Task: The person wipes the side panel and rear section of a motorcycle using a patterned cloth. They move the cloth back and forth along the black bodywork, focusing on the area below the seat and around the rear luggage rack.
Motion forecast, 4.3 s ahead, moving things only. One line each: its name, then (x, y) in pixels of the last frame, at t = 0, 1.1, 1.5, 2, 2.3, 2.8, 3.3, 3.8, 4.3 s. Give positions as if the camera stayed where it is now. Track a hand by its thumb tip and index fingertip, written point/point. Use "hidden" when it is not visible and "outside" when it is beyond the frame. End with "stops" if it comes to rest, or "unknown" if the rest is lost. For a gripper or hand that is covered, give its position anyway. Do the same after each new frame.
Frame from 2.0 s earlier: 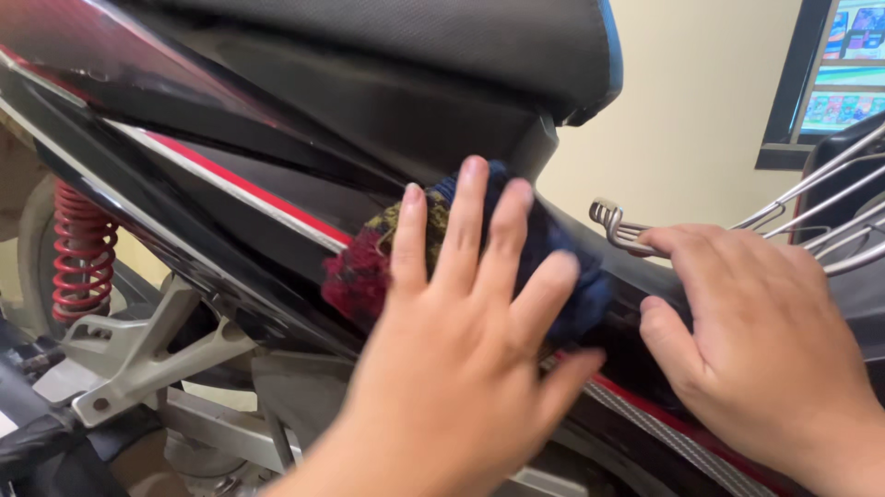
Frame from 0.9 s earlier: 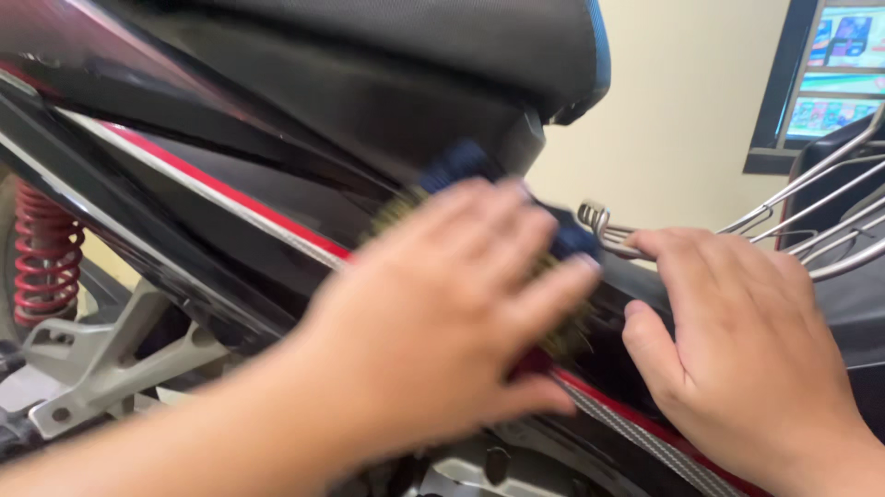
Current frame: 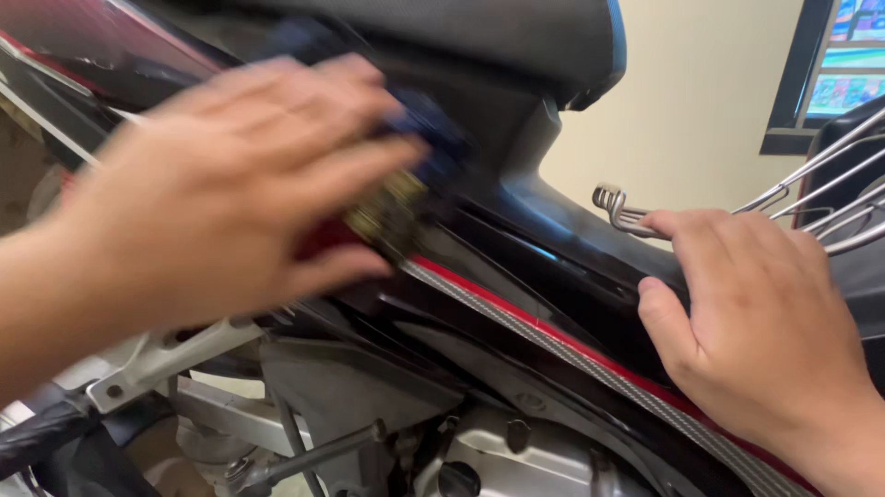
red, yellow and blue patterned cloth: (339, 145) (444, 182) (516, 218) (387, 134) (380, 193) (447, 228) (510, 243) (521, 162) (527, 154)
left hand: (399, 270)/(422, 147) (469, 324)/(500, 173) (605, 309)/(574, 228) (488, 179)/(446, 89) (484, 233)/(393, 126) (553, 263)/(464, 164) (597, 339)/(588, 226) (598, 277)/(559, 204) (608, 283)/(562, 176)

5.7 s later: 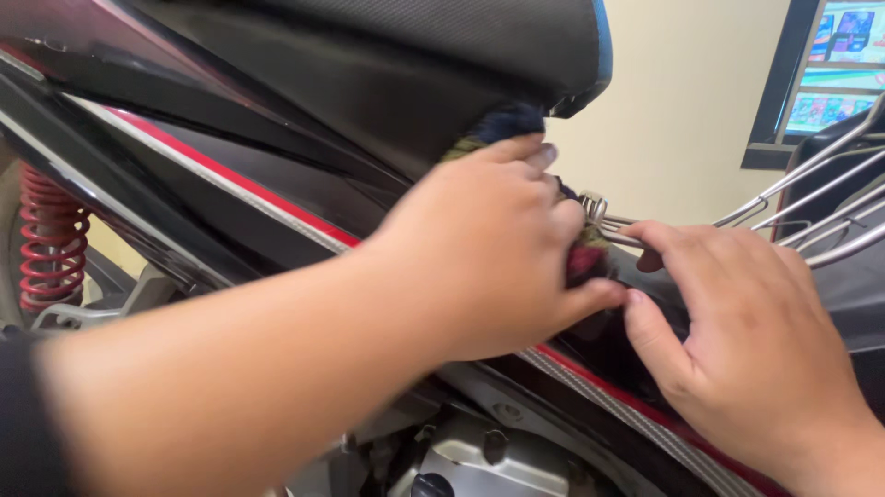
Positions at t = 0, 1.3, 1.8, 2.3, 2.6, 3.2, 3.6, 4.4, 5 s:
red, yellow and blue patterned cloth: (528, 200) (479, 201) (514, 146) (505, 123) (461, 185) (522, 152) (450, 160) (400, 183) (353, 172)
left hand: (629, 304)/(550, 236) (550, 316)/(532, 231) (627, 278)/(545, 235) (628, 277)/(535, 243) (531, 344)/(518, 205) (629, 322)/(556, 245) (548, 290)/(532, 200) (478, 298)/(517, 189) (470, 283)/(419, 199)
right hand: (633, 305)/(633, 236) (640, 301)/(636, 234) (644, 300)/(643, 237) (647, 301)/(646, 239) (646, 301)/(643, 237) (650, 303)/(649, 237) (648, 301)/(653, 235) (654, 308)/(660, 237) (654, 302)/(650, 233)

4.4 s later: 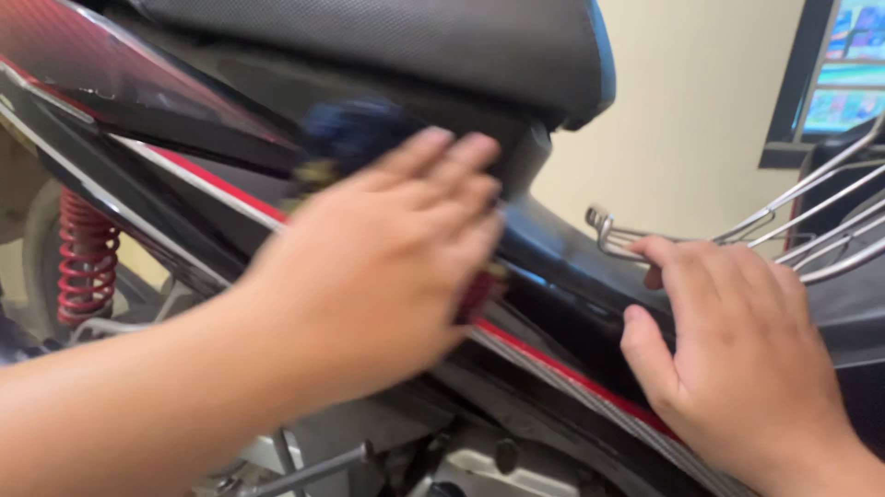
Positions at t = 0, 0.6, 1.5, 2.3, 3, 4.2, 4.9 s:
red, yellow and blue patterned cloth: (390, 207) (344, 201) (460, 187) (403, 214) (588, 251) (489, 227) (476, 267)
left hand: (462, 313)/(499, 211) (452, 301)/(405, 225) (547, 297)/(522, 224) (386, 272)/(472, 238) (565, 153)/(594, 195) (602, 97)/(528, 14) (529, 271)/(494, 252)
right hand: (634, 321)/(640, 253) (634, 314)/(632, 248) (626, 316)/(630, 252) (639, 331)/(637, 244) (624, 196)/(560, 237) (504, 216)/(509, 152) (614, 303)/(621, 258)

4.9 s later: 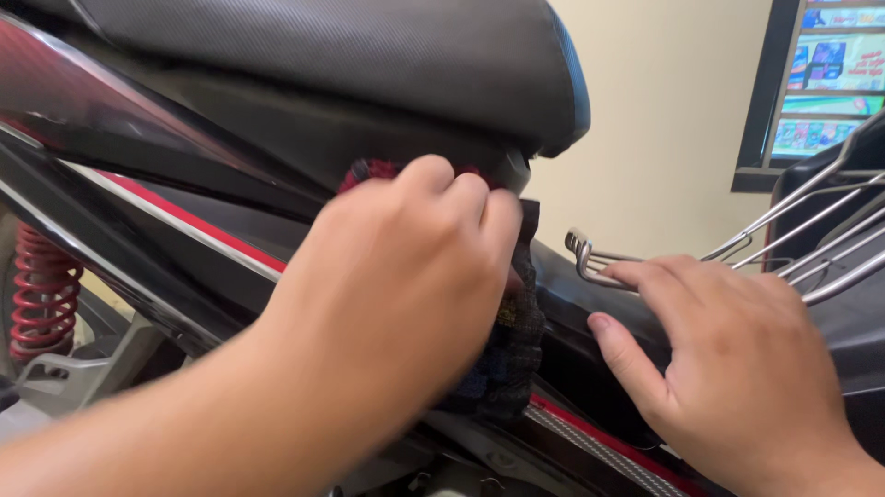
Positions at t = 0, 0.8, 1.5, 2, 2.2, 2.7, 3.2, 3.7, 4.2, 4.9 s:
red, yellow and blue patterned cloth: (456, 290) (495, 257) (484, 266) (409, 290) (513, 282) (418, 273) (341, 248) (344, 257) (472, 257) (436, 275)
left hand: (512, 293)/(475, 273) (566, 346)/(512, 267) (593, 399)/(509, 284) (430, 394)/(458, 265) (607, 347)/(550, 295) (490, 351)/(485, 247) (483, 348)/(491, 237) (459, 368)/(471, 250) (545, 367)/(504, 275) (492, 366)/(502, 255)
right hand: (602, 325)/(608, 277) (608, 341)/(614, 282) (609, 348)/(617, 281) (629, 349)/(625, 283) (626, 357)/(618, 279) (626, 351)/(620, 281) (622, 348)/(617, 279) (622, 344)/(618, 279) (641, 353)/(634, 275) (632, 349)/(631, 271)

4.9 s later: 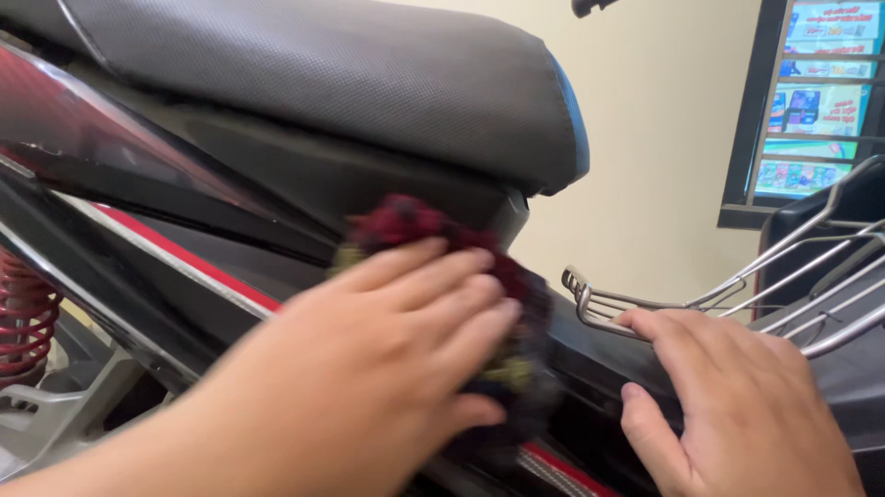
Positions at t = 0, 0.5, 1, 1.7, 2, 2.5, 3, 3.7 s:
red, yellow and blue patterned cloth: (449, 324) (509, 323) (525, 306) (473, 322) (440, 292) (417, 311) (315, 295) (412, 301)
left hand: (503, 418)/(512, 307) (588, 394)/(539, 342) (609, 373)/(554, 329) (540, 430)/(536, 312) (544, 411)/(503, 333) (514, 389)/(498, 294) (372, 378)/(395, 260) (488, 397)/(492, 285)
right hand: (633, 396)/(631, 318) (637, 399)/(632, 324) (635, 397)/(630, 320) (649, 401)/(639, 327) (659, 409)/(637, 335) (661, 400)/(639, 334) (660, 403)/(634, 331) (671, 399)/(647, 326)

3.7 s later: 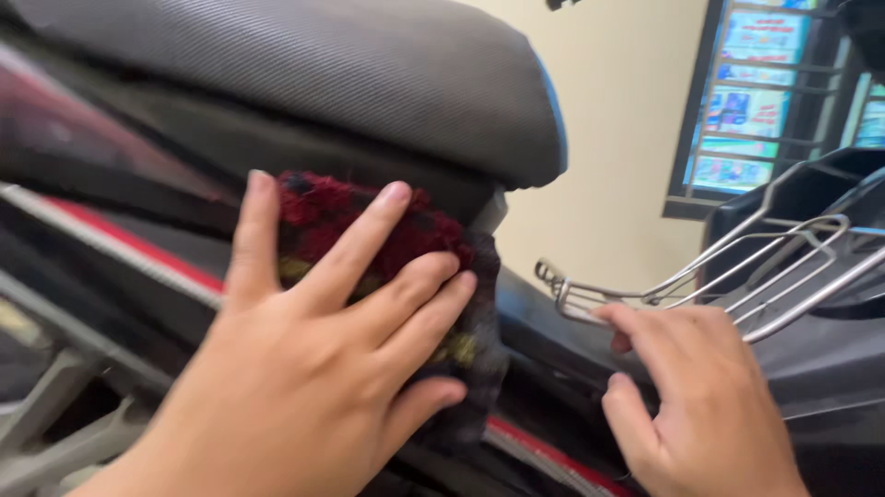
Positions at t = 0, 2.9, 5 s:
left hand: (465, 387)/(469, 281) (441, 320)/(452, 254) (398, 307)/(416, 269)

